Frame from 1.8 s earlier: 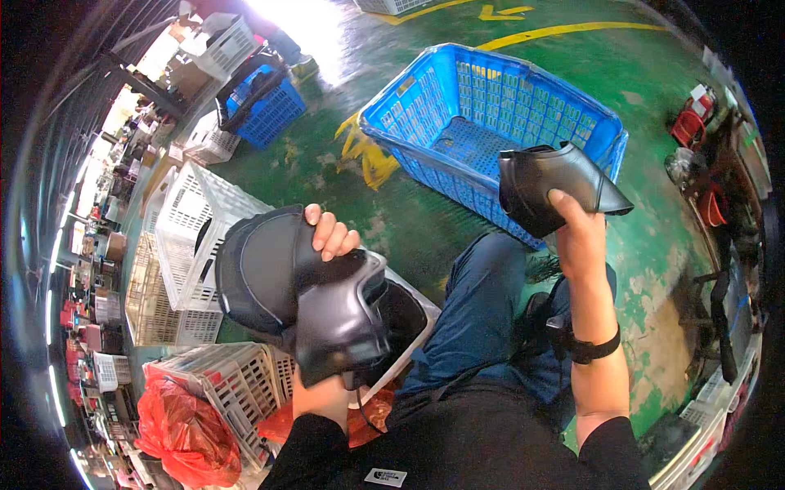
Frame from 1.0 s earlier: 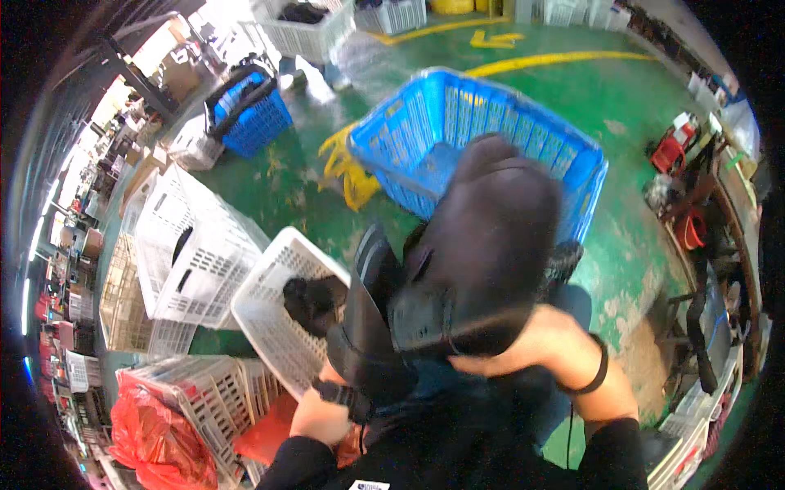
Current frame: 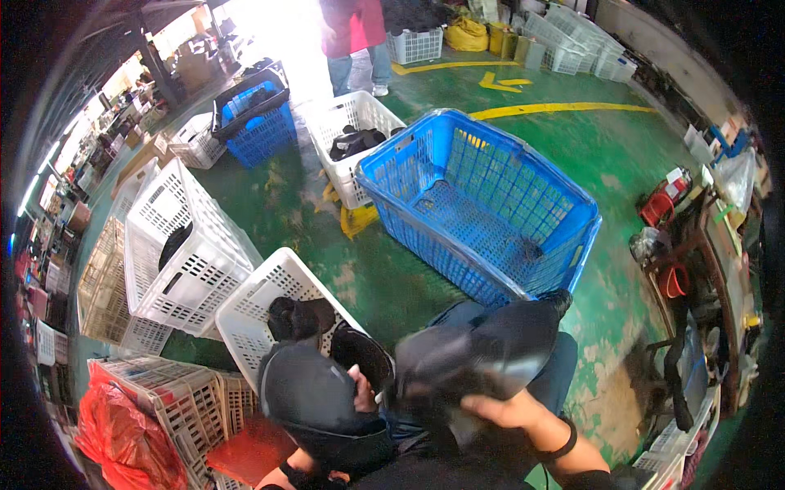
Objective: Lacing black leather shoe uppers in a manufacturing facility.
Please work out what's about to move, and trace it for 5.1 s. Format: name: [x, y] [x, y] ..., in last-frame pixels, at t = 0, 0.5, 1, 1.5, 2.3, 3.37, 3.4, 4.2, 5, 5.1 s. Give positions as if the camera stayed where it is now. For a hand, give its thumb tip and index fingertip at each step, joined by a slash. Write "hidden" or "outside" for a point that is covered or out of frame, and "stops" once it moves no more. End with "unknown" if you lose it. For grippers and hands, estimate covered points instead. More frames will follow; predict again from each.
black leather shoe upper: [476, 361] [489, 391] [516, 314] [515, 317] hidden hidden hidden hidden hidden hidden
stack of black leather shoe uppers: [319, 404] [402, 376] [450, 315] [444, 315] [412, 318] [433, 298] [411, 295] [412, 324] [519, 351] [521, 359]
left hand: [352, 378]/[368, 389] [373, 373]/[392, 375] [354, 321]/[376, 293] [411, 348]/[389, 313] [325, 295]/[353, 288] [275, 286]/[313, 274] [281, 289]/[320, 276] [318, 333]/[332, 305] [301, 303]/[281, 294] [310, 311]/[289, 302]
right hand: [467, 402]/[459, 376] [426, 438]/[415, 400] [448, 341]/[447, 315] [480, 304]/[444, 309] [417, 358]/[414, 331] [484, 324]/[483, 307] [455, 329]/[455, 313] [407, 355]/[396, 327] [602, 367]/[578, 341] [599, 377]/[578, 350]

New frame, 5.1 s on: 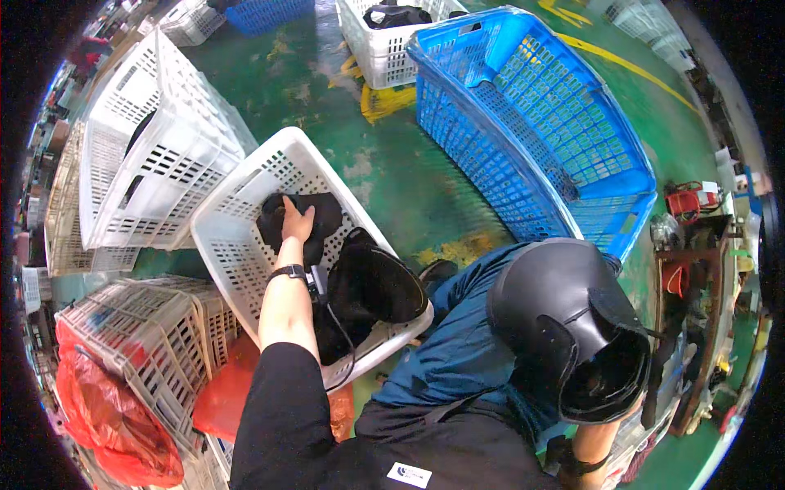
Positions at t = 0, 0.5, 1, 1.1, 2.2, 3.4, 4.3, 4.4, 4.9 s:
stack of black leather shoe uppers: [568, 325] [544, 284] [491, 285] [520, 286] [611, 315] [604, 307] hidden hidden hidden
black leather shoe upper: [290, 225] [261, 217] [462, 299] [527, 290] [609, 320] hidden hidden hidden hidden
black leather shoe upper: hidden [301, 235] [301, 235] [301, 235] [306, 242] [565, 296] [586, 320] [601, 326] [570, 318]
left hand: [311, 208]/[284, 196] [244, 253]/[237, 226] [414, 324]/[412, 285] [401, 314]/[418, 273] [284, 268]/[270, 264] [539, 355]/[524, 259] [548, 411]/[542, 385] [550, 421]/[553, 391] [548, 350]/[559, 333]
right hand: [639, 374]/[625, 336] [594, 330]/[572, 270] [497, 338]/[477, 269] [587, 329]/[565, 267] [658, 385]/[659, 355] [553, 382]/[568, 330] [589, 371]/[598, 352] [579, 367]/[598, 335] [574, 355]/[571, 343]

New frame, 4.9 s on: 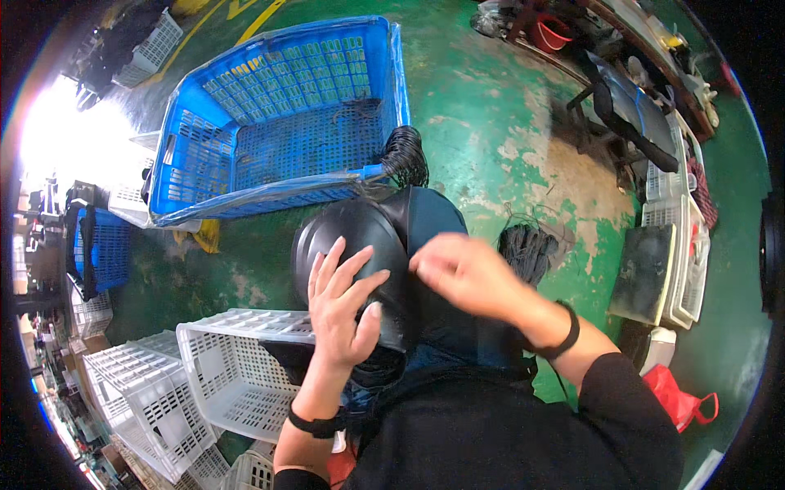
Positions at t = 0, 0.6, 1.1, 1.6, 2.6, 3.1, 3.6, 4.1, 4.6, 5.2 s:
black leather shoe upper: [353, 269] [352, 277] [316, 362] [316, 362] [375, 287] [367, 277] [365, 275] [358, 282] [349, 294] [337, 291]
black shoelace: hidden hidden [412, 170] [450, 231] [426, 300] [390, 298] [386, 297] [346, 312] [340, 317] [355, 309]
left hand: [377, 306]/[382, 276] [356, 293]/[362, 264] [350, 243]/[339, 228] [348, 323]/[328, 326] [362, 325]/[357, 298] [364, 327]/[360, 310] [374, 320]/[375, 304] [332, 311]/[330, 308] [305, 316]/[325, 314] [348, 316]/[347, 310]
right hand: [425, 271]/[418, 260] [417, 127]/[423, 125] [501, 131]/[502, 131] [560, 167]/[562, 163] [431, 299]/[436, 300] [397, 300]/[403, 293] [394, 303]/[401, 297] [360, 322]/[360, 308] [356, 319]/[365, 310] [369, 319]/[372, 310]

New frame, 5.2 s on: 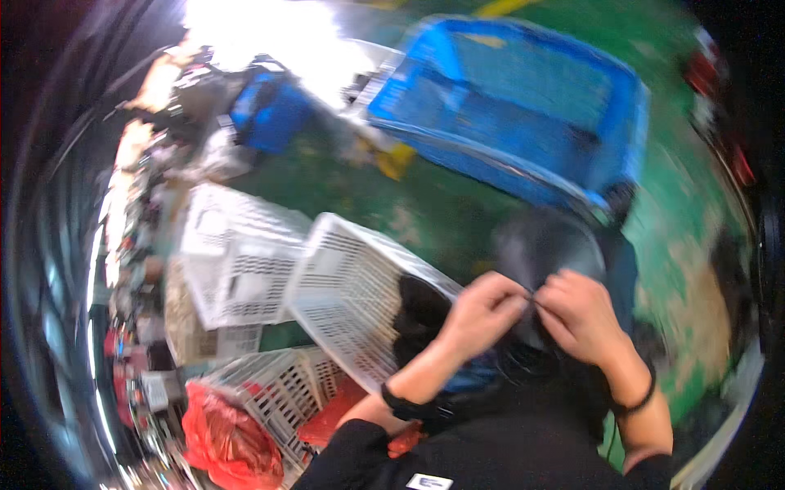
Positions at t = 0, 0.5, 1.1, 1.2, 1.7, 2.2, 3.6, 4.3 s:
black leather shoe upper: [546, 276] [542, 268] [540, 267] [537, 266] [540, 269] [547, 285] [564, 283] [555, 286]
black shoelace: [531, 300] hidden hidden hidden [544, 280] [442, 291] [653, 338] [526, 303]
left hand: [517, 302]/[519, 297] [534, 309]/[527, 288] [525, 287]/[529, 280] [527, 290]/[531, 279] [535, 283]/[537, 280] [217, 259]/[235, 247] [558, 352]/[575, 319] [514, 332]/[513, 312]
right hand: [542, 315]/[550, 308] [544, 301]/[554, 299] [544, 300]/[557, 298] [545, 298]/[557, 297] [546, 297]/[559, 298] [548, 317]/[566, 290] unknown

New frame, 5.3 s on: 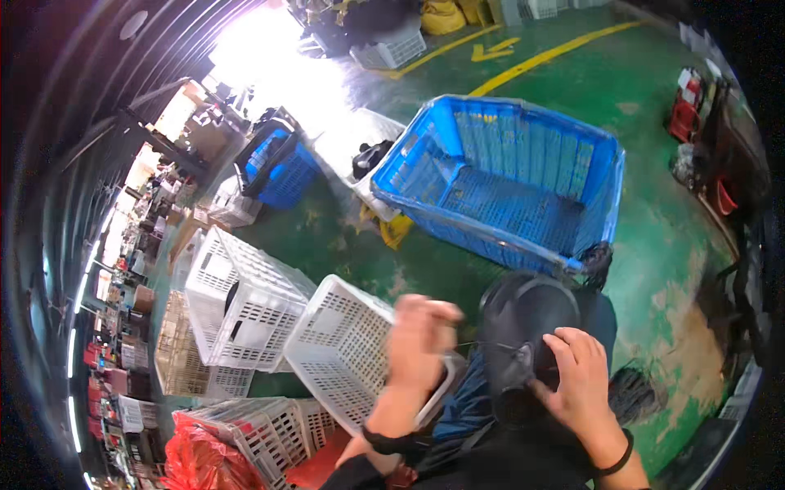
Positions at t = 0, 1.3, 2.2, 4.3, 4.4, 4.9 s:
black shoelace: [491, 347] [507, 349] [504, 351] hidden [500, 350] [575, 394]
left hand: [420, 313]/[433, 313] [549, 387]/[576, 363] [550, 381]/[573, 362] [559, 369]/[575, 358] [563, 389]/[593, 359] [529, 394]/[519, 376]
right hand: [536, 376]/[552, 346] [562, 370]/[553, 378] [558, 386]/[554, 383] [574, 372]/[566, 376] [574, 381]/[571, 385] [685, 367]/[683, 367]

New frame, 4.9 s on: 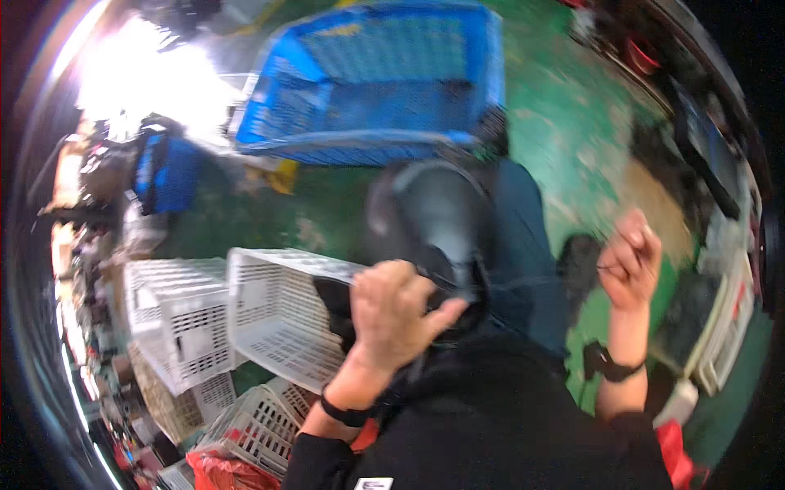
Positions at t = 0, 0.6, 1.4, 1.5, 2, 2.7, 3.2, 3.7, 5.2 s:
black leather shoe upper: [432, 239] [433, 238] [432, 236] [434, 235] [431, 236] [454, 238] stops
black shoelace: [515, 282] [421, 272] [424, 269] [421, 258] [452, 270] [462, 269] [467, 249] [473, 225] [476, 263]
left hand: [453, 300]/[428, 285] [407, 274]/[410, 271] [413, 277]/[412, 274] [387, 270]/[388, 266] [385, 306]/[378, 277] [347, 297]/[360, 302] [493, 253]/[517, 211] [450, 205]/[478, 221] [406, 275]/[410, 272]
right hand: [644, 227]/[641, 227] [445, 286]/[432, 251] [440, 293]/[431, 254] [454, 302]/[448, 243] [485, 300]/[477, 233] [517, 280]/[513, 263] [480, 256]/[451, 216] [526, 220]/[529, 208] [511, 259]/[506, 251]

